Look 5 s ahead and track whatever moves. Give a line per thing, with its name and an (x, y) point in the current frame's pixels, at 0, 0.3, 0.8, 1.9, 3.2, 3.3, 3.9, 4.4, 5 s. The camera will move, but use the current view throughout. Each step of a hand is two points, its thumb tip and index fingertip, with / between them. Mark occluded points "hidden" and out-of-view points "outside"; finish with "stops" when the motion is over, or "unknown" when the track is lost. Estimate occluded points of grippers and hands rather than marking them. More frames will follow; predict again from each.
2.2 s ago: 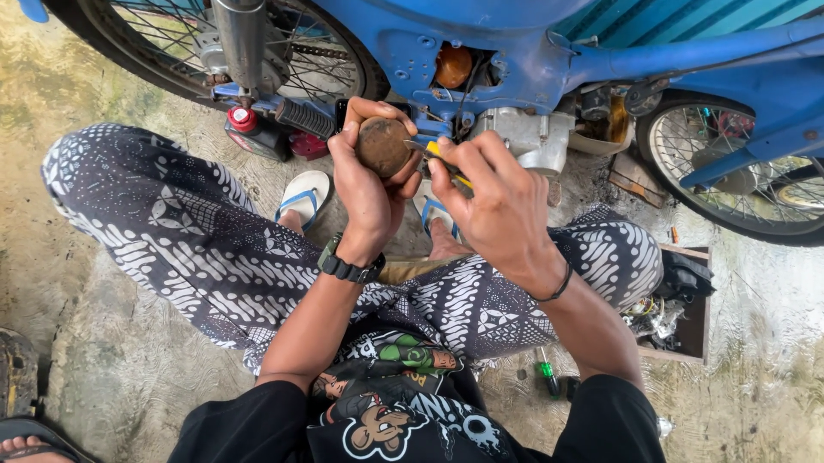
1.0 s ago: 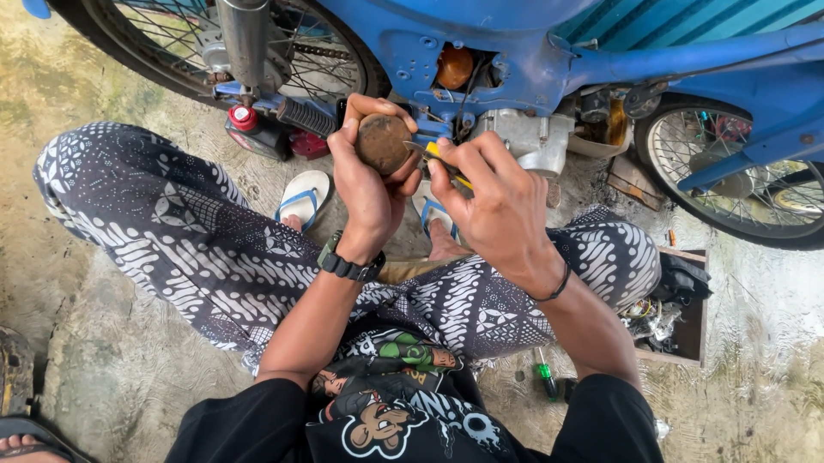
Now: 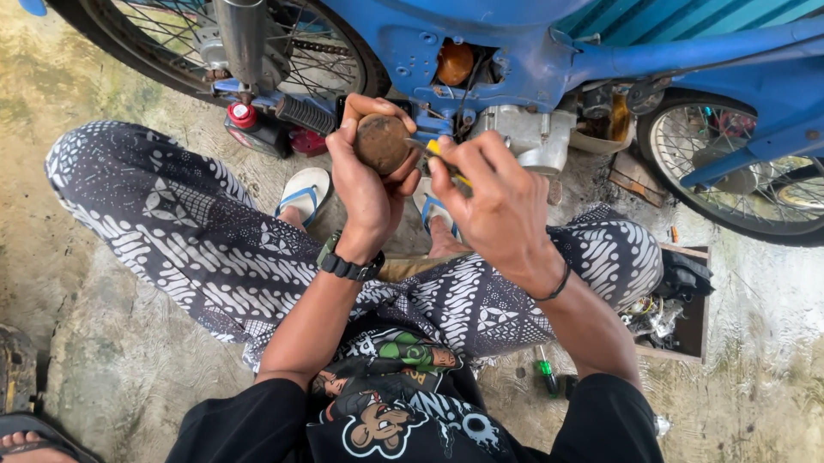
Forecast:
yellow utility knife: (449, 163) (444, 166) (451, 168) (451, 163) (440, 172) (451, 161) (437, 174) (434, 176) (438, 167)
right hand: (431, 163)/(437, 153) (429, 163)/(435, 155) (434, 166)/(441, 155) (434, 161)/(440, 151) (424, 170)/(431, 159) (432, 159)/(439, 148) (420, 174)/(428, 164) (418, 174)/(425, 161) (423, 167)/(431, 155)

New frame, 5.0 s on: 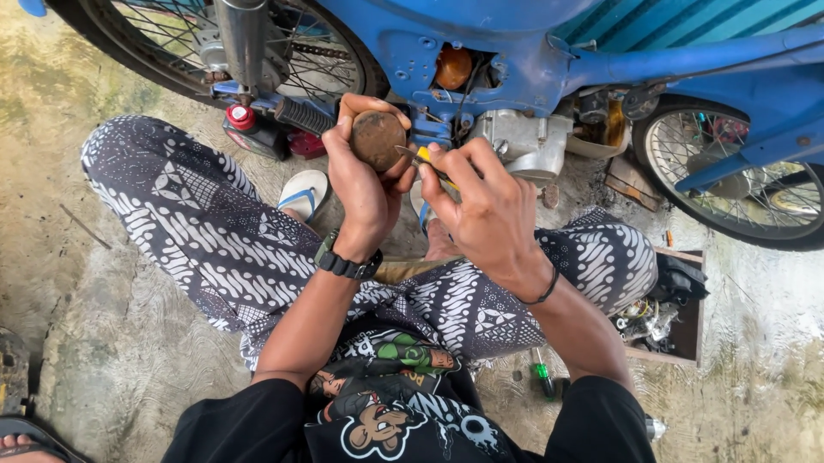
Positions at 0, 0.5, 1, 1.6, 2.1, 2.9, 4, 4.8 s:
round brown-topped metal piston: (377, 139) (377, 137) (381, 140) (376, 138) (375, 139) (378, 138) (376, 144) (382, 176)
yellow utility knife: (438, 170) (436, 167) (439, 167) (426, 179) (425, 177) (431, 170) (499, 141) (457, 177)
left hand: (347, 116)/(383, 113) (346, 113)/(381, 107) (349, 116)/(382, 111) (346, 115)/(379, 112) (345, 116)/(378, 111) (348, 114)/(382, 110) (343, 119)/(376, 114) (362, 155)/(385, 159)
right hand: (423, 170)/(431, 158) (419, 165)/(427, 156) (422, 164)/(430, 155) (410, 176)/(421, 168) (408, 175)/(419, 169) (415, 169)/(424, 161) (482, 132)/(486, 128) (442, 187)/(448, 178)

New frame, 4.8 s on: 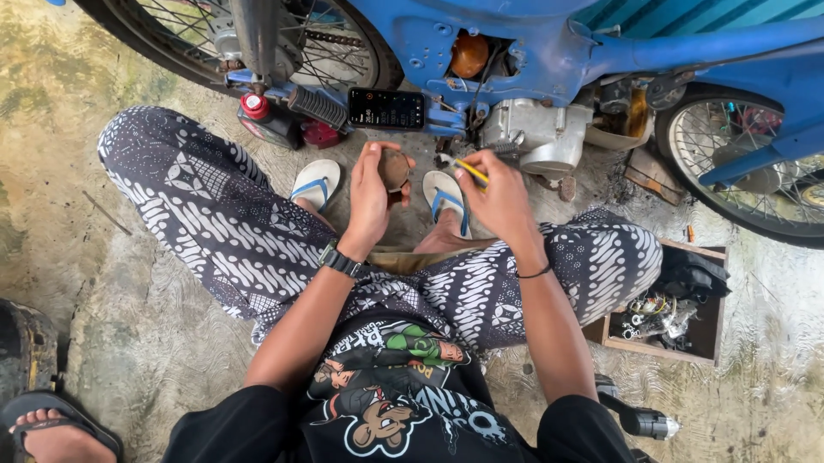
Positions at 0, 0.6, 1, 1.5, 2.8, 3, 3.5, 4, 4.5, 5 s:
round brown-topped metal piston: (394, 168) (386, 186) (412, 195) (406, 182) (392, 147) (385, 151) (397, 168) (403, 176) stops
yellow utility knife: (470, 170) (423, 201) (451, 198) (450, 165) (434, 150) (422, 157) (437, 168) (439, 169) (440, 170) (433, 186)
left hand: (374, 147)/(397, 151) (391, 176)/(392, 164) (391, 188)/(405, 166) (384, 160)/(426, 159) (375, 121)/(411, 121) (367, 128)/(403, 126) (380, 148)/(414, 142) (381, 161)/(415, 150) stops
right hand: (455, 180)/(461, 170) (408, 198)/(412, 192) (432, 190)/(434, 182) (425, 161)/(429, 143) (406, 132)/(428, 142) (394, 141)/(417, 151) (410, 150)/(430, 160) (410, 152)/(434, 164) (411, 148)/(432, 164) (402, 169)/(426, 180)

